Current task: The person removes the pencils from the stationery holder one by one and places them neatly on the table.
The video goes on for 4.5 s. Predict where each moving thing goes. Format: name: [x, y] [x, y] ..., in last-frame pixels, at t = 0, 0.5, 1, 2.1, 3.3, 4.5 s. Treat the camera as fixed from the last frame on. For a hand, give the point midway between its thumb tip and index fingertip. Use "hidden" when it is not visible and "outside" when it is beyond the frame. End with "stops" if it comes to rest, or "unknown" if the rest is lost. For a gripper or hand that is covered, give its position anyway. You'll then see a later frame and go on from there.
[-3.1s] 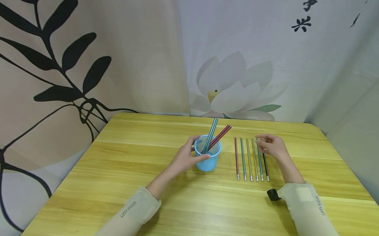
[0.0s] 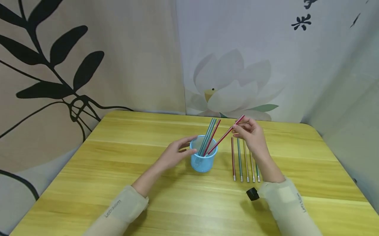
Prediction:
red pencil: [225, 135] [245, 126] [261, 129] [276, 145] [270, 155] [267, 159]
right hand: [232, 124] [253, 114] [265, 114] [273, 127] [262, 142] [261, 145]

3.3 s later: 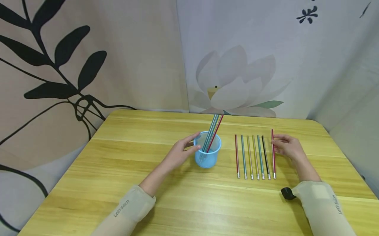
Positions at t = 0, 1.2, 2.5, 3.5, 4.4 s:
red pencil: [215, 134] [215, 134] [215, 134] [215, 135] [227, 126]
right hand: [267, 139] [265, 143] [238, 130] [214, 130] [229, 118]

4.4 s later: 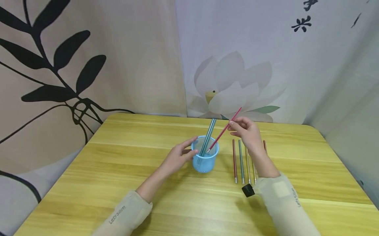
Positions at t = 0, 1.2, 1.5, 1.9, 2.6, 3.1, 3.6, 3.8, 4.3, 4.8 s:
red pencil: [224, 130] [278, 139] [278, 148] [278, 159] [277, 161] [275, 157] stops
light blue pencil: [208, 138] [208, 138] [208, 138] [208, 138] [208, 138] [208, 138] [208, 138] [208, 138] [209, 137] [218, 131]
right hand: [226, 122] [276, 128] [272, 137] [271, 149] [270, 150] [253, 137] [221, 131] [211, 130] [208, 130] [219, 121]

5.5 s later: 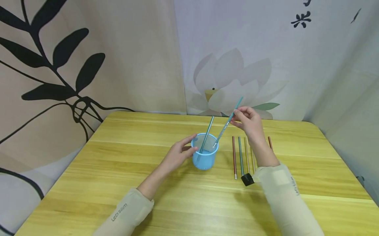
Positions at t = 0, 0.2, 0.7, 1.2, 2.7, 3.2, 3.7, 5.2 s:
light blue pencil: [228, 122] [233, 119] [252, 116] [271, 123] [283, 152] hidden hidden [281, 158]
right hand: [231, 111] [237, 109] [256, 106] [272, 112] [278, 139] unknown

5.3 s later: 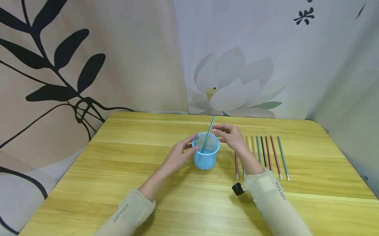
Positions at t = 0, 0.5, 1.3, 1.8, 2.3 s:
teal striped pencil: [208, 134] [208, 134] [224, 123] [248, 115] [277, 121]
right hand: [210, 129] [208, 128] [227, 113] [251, 105] [279, 109]

